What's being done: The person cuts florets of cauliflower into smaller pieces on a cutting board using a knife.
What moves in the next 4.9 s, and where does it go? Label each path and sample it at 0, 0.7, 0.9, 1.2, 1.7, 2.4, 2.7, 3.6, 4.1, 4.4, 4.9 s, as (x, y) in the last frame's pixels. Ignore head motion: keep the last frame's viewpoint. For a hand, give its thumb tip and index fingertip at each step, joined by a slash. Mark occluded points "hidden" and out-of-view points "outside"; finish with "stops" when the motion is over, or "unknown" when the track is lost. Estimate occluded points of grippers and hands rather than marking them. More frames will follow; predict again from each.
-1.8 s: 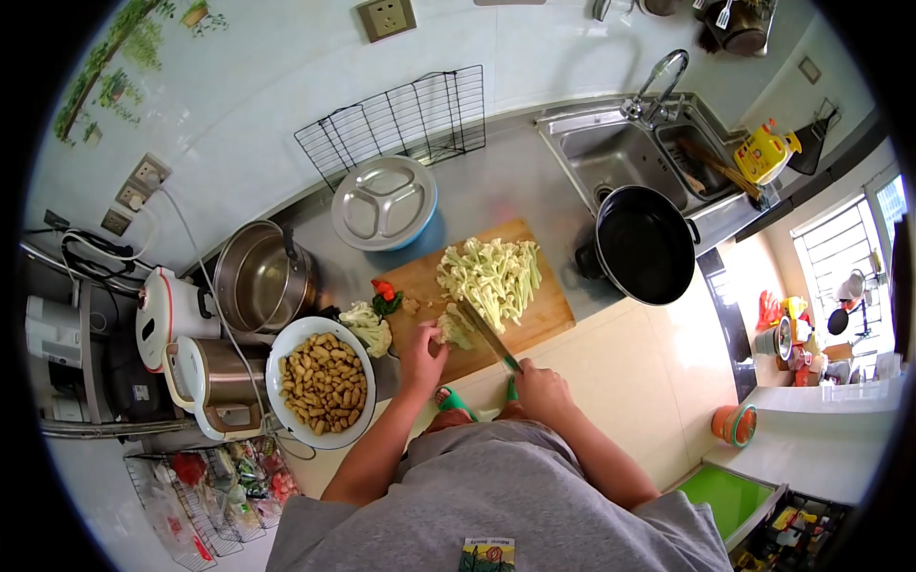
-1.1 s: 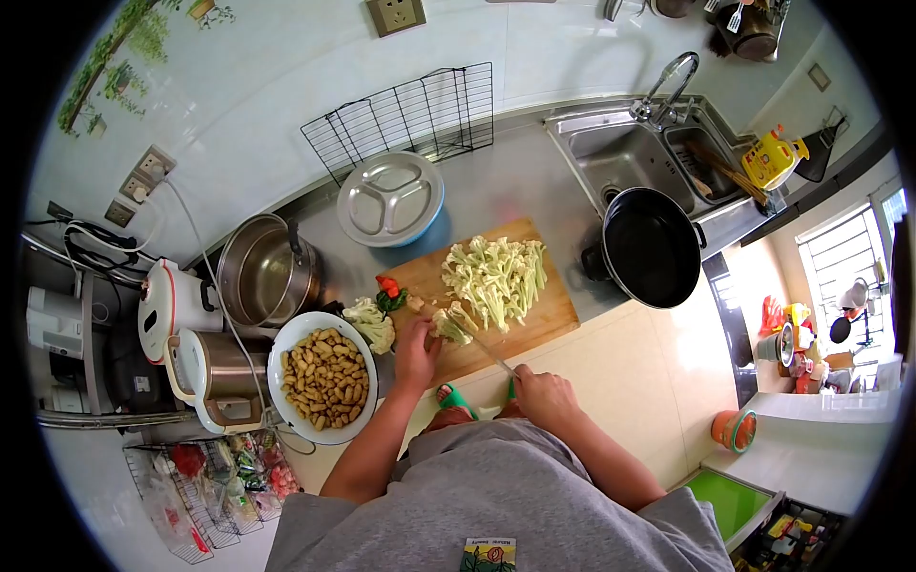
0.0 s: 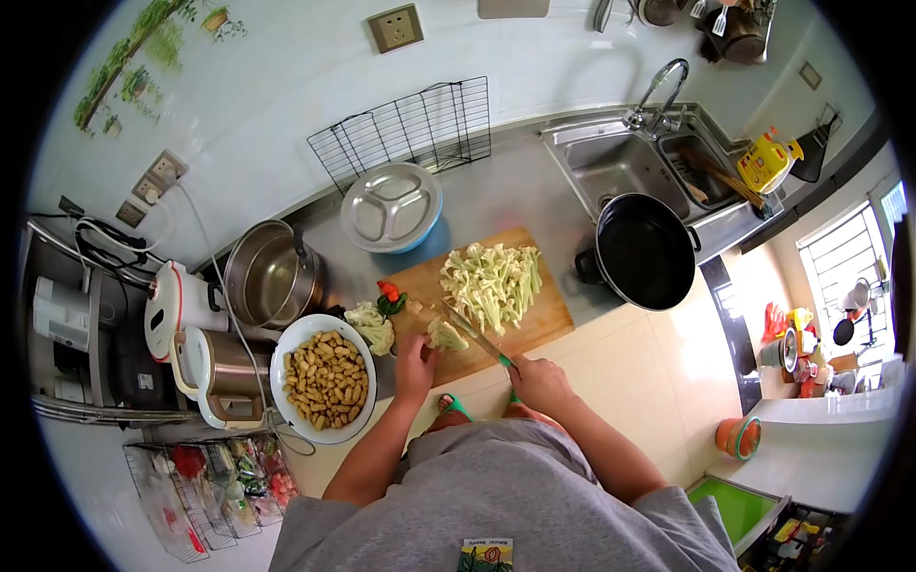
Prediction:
kitchen cleaver: (479, 339) (467, 345) (464, 346) (474, 341) (480, 346) (484, 346) (478, 350) (472, 340) (471, 350) (465, 354) (472, 358)
right hand: (514, 369)/(517, 370) (502, 387)/(507, 380) (500, 383)/(503, 379) (507, 368)/(509, 367) (515, 377)/(521, 378) (514, 377)/(523, 377) (514, 379)/(522, 380) (501, 370)/(510, 369) (504, 376)/(513, 377) (492, 383)/(505, 385) (506, 384)/(515, 388)

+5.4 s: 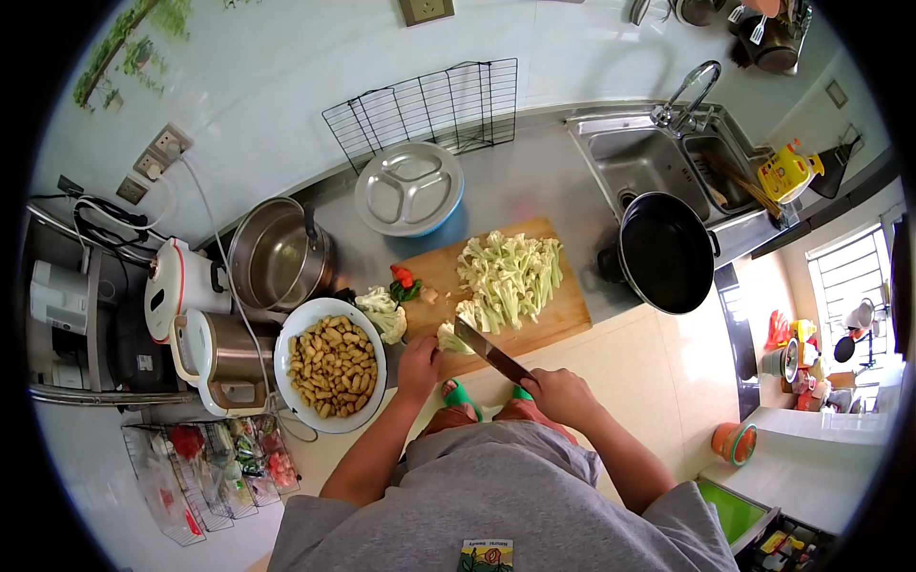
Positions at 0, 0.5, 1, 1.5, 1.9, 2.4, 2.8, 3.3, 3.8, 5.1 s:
kitchen cleaver: (490, 352) (477, 358) (500, 348) (488, 356) (482, 348) (488, 347) (485, 341) (483, 338) (486, 332) (484, 348)
left hand: (439, 354)/(436, 345) (433, 357)/(433, 349) (450, 342)/(447, 330) (449, 343)/(446, 330) (449, 341)/(445, 331) (449, 344)/(447, 333) (449, 344)/(447, 333) (447, 339)/(450, 327) (451, 338)/(450, 328) (453, 346)/(453, 338)
right hand: (525, 382)/(534, 387) (510, 394)/(519, 389) (532, 381)/(539, 386) (529, 397)/(533, 392) (512, 382)/(517, 378) (525, 380)/(533, 383) (516, 373)/(527, 376) (514, 371)/(522, 376) (518, 364)/(527, 366) (518, 384)/(528, 384)

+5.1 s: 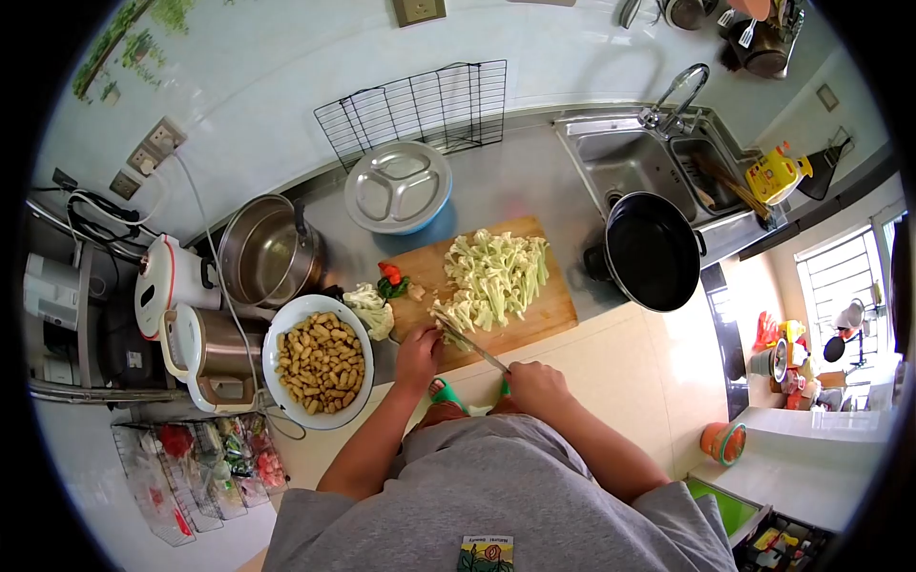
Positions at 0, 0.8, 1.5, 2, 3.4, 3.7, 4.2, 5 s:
left hand: (440, 342)/(440, 334) (440, 351)/(439, 346) (430, 338)/(428, 333) (430, 341)/(428, 333) (423, 345)/(431, 336) (420, 346)/(428, 335) (425, 342)/(426, 336) (425, 351)/(425, 343)

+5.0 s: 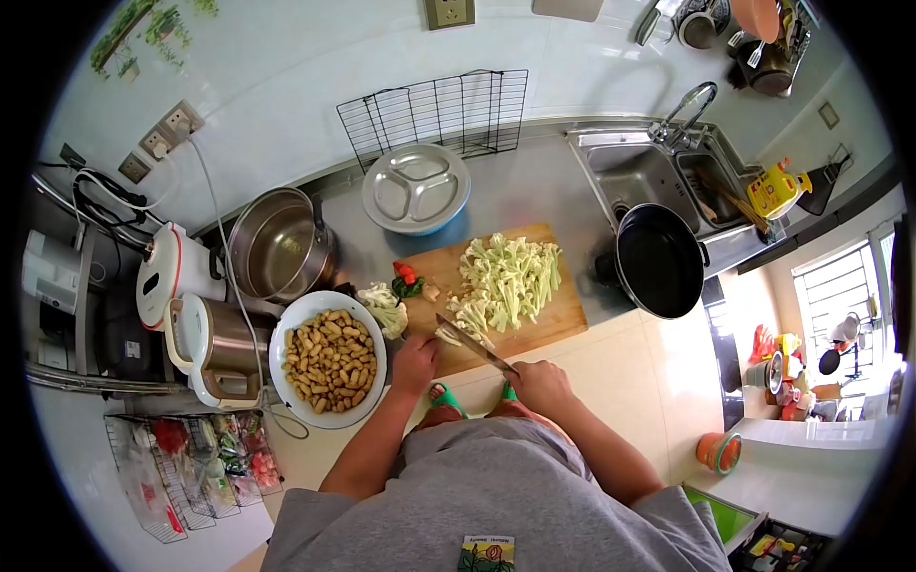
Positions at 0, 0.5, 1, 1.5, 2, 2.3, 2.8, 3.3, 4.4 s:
kitchen cleaver: (474, 345) (472, 351) (463, 352) (462, 356) (486, 312) (480, 329) (496, 350) (496, 352) (499, 328)
small piece of ginger: (431, 292) (431, 292) (431, 292) (431, 292) (431, 292) (431, 292) (434, 275) (436, 259) (440, 263)
left hand: (438, 351)/(439, 344) (438, 348)/(439, 343) (437, 351)/(439, 344) (427, 366)/(426, 357) (434, 361)/(433, 355) (426, 342)/(429, 333) (432, 302)/(437, 282) (437, 267)/(436, 246) (406, 301)/(400, 279)
right hand: (506, 374)/(516, 379) (506, 381)/(517, 384) (491, 379)/(502, 379) (497, 385)/(507, 389) (516, 338)/(525, 343) (522, 357)/(525, 350) (537, 377)/(542, 367) (533, 383)/(539, 367) (534, 353)/(536, 344)

